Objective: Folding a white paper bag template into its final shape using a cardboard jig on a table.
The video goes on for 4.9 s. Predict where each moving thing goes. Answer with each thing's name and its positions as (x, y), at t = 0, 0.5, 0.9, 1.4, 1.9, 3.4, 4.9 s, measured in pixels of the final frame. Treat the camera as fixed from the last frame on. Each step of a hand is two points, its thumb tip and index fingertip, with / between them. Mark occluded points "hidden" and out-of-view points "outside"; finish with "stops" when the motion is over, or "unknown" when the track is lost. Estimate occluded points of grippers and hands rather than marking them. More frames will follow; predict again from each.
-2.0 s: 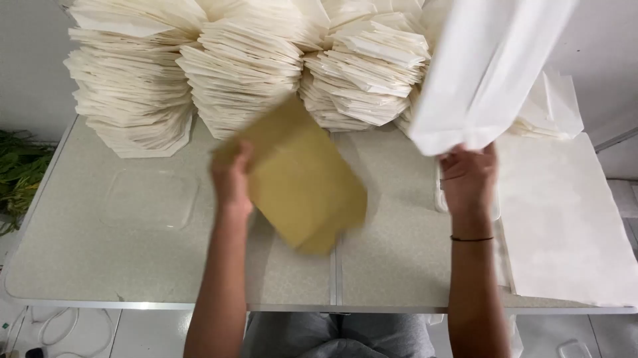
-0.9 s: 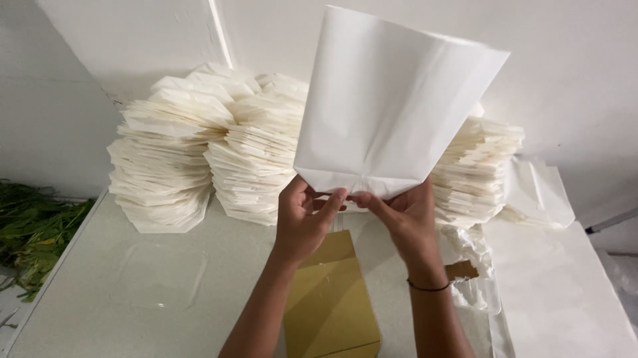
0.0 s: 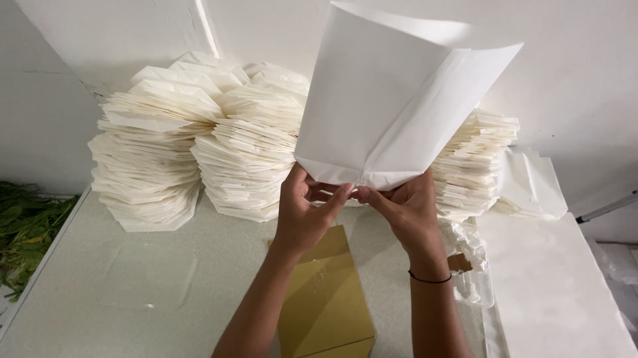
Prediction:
white paper bag: (394, 101) (374, 102) (360, 106) (361, 109) (334, 179) (332, 181) (325, 186)
left hand: (352, 191)/(335, 168) (349, 192)/(327, 166) (345, 184)/(320, 154) (347, 184)/(319, 148) (329, 238)/(312, 218) (328, 237)/(311, 216) (332, 241)/(320, 220)
right hand: (362, 185)/(402, 140) (352, 187)/(391, 143) (344, 184)/(377, 150) (353, 187)/(383, 152) (341, 236)/(370, 204) (338, 240)/(363, 210) (341, 239)/(363, 207)

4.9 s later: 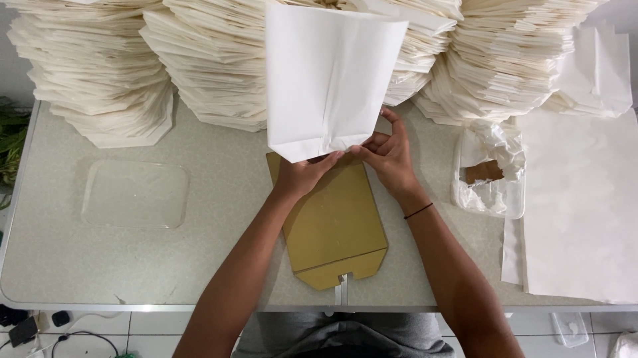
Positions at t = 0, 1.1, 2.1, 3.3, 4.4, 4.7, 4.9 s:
white paper bag: (331, 82) (322, 80) (326, 97) (328, 112) (376, 135) (380, 141) (383, 139)
left hand: (341, 154)/(325, 128) (345, 153)/(328, 138) (350, 161)/(333, 135) (357, 171)/(333, 144) (367, 199)/(353, 166) (366, 202)/(353, 168) (367, 200)/(357, 170)
right hand: (352, 150)/(379, 110) (363, 141)/(387, 104) (357, 152)/(378, 105) (372, 138)/(392, 105) (444, 119)/(454, 100) (456, 119)/(467, 101) (461, 118)/(469, 102)

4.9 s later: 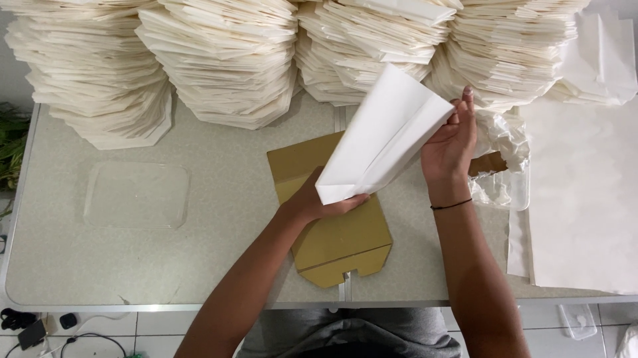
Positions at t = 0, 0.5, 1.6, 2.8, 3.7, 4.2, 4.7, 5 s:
white paper bag: (384, 134) (311, 95) (343, 107) (346, 173) (340, 220) (341, 226) stops
left hand: (369, 196)/(358, 166) (348, 154)/(348, 139) (359, 197)/(344, 157) (308, 175)/(320, 154) (327, 158)/(329, 151) (335, 159)/(338, 148) (333, 159)/(336, 142) (333, 158)/(334, 139)
right hand: (463, 111)/(471, 94) (358, 155)/(382, 105) (406, 120)/(430, 92) (430, 110)/(444, 89) (357, 174)/(356, 128) (349, 161)/(357, 128) (340, 160)/(356, 126) (340, 158)/(365, 120)

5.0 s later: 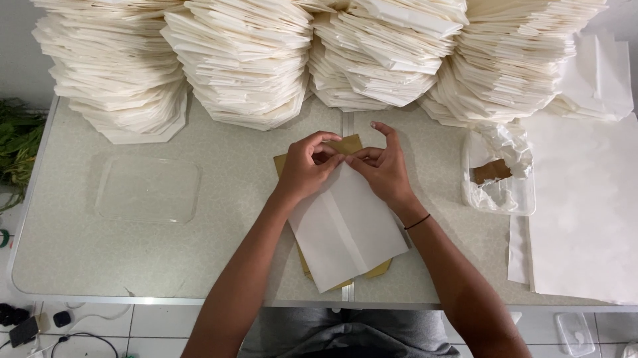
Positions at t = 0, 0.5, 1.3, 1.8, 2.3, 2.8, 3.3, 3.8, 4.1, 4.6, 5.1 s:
white paper bag: (346, 226) (342, 219) (341, 226) (338, 229) (331, 220) (313, 204) (308, 195) (354, 225) (355, 222) (351, 241) (350, 238)
left hand: (341, 160)/(343, 141) (329, 157)/(329, 138) (340, 164)/(342, 140) (339, 166)/(341, 140) (323, 157)/(319, 136) (297, 142)/(288, 122) (282, 133)/(271, 117) (342, 162)/(336, 143) (335, 160)/(333, 143) (347, 175)/(348, 154) (346, 173)/(346, 153)
right hand: (348, 160)/(372, 125) (354, 158)/(379, 125) (348, 164)/(368, 130) (344, 170)/(361, 134) (349, 173)/(357, 141) (357, 173)/(358, 143) (370, 172)/(370, 142) (363, 169)/(361, 142) (364, 173)/(360, 140) (357, 174)/(355, 143) (359, 172)/(358, 143)

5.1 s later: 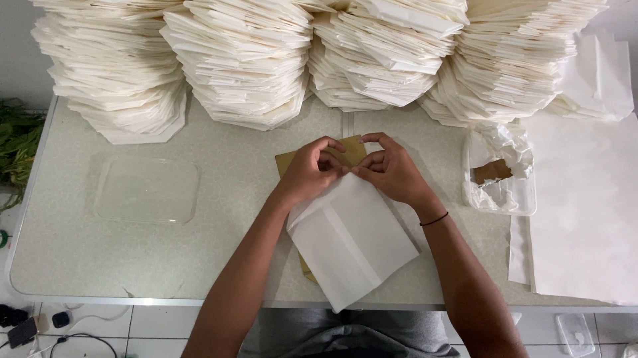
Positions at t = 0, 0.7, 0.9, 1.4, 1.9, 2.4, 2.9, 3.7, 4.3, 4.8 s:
white paper bag: (350, 239) (349, 234) (349, 232) (354, 230) (354, 230) (352, 221) (355, 223) (348, 230) (345, 238) (351, 216)
left hand: (346, 173)/(346, 153) (340, 172)/(341, 147) (337, 170)/(339, 147) (340, 171)/(343, 149) (342, 175)/(349, 151) (335, 169)/(340, 144) (332, 169)/(335, 143) (335, 170)/(339, 144) (338, 174)/(344, 150) (332, 168)/(338, 145)
right hand: (358, 172)/(358, 143) (355, 172)/(359, 140) (359, 168)/(363, 138) (361, 164)/(369, 132) (353, 171)/(360, 135) (362, 161)/(369, 134) (359, 167)/(362, 138) (361, 170)/(359, 140) (356, 172)/(356, 141) (374, 155)/(379, 127)

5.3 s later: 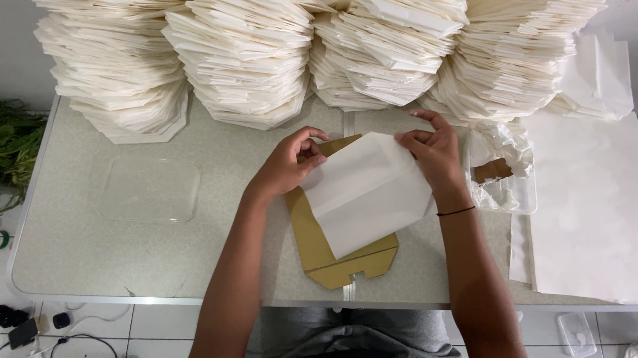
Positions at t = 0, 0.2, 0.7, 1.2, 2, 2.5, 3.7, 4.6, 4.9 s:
white paper bag: (367, 193) (370, 186) (379, 150) (357, 95) (346, 77) (348, 75) (352, 138) stops
left hand: (320, 162)/(328, 141) (313, 158)/(323, 139) (291, 148)/(298, 127) (348, 168)/(348, 147) (350, 159)/(336, 136) (348, 155)/(331, 131) (333, 185)/(320, 163) (351, 169)/(357, 165) (350, 167)/(355, 166)
right hand: (398, 137)/(411, 114) (410, 132)/(423, 113) (442, 114)/(451, 105) (425, 121)/(442, 106) (365, 151)/(404, 109) (372, 146)/(403, 110) (381, 169)/(397, 185) (363, 169)/(384, 181) (364, 169)/(386, 180)

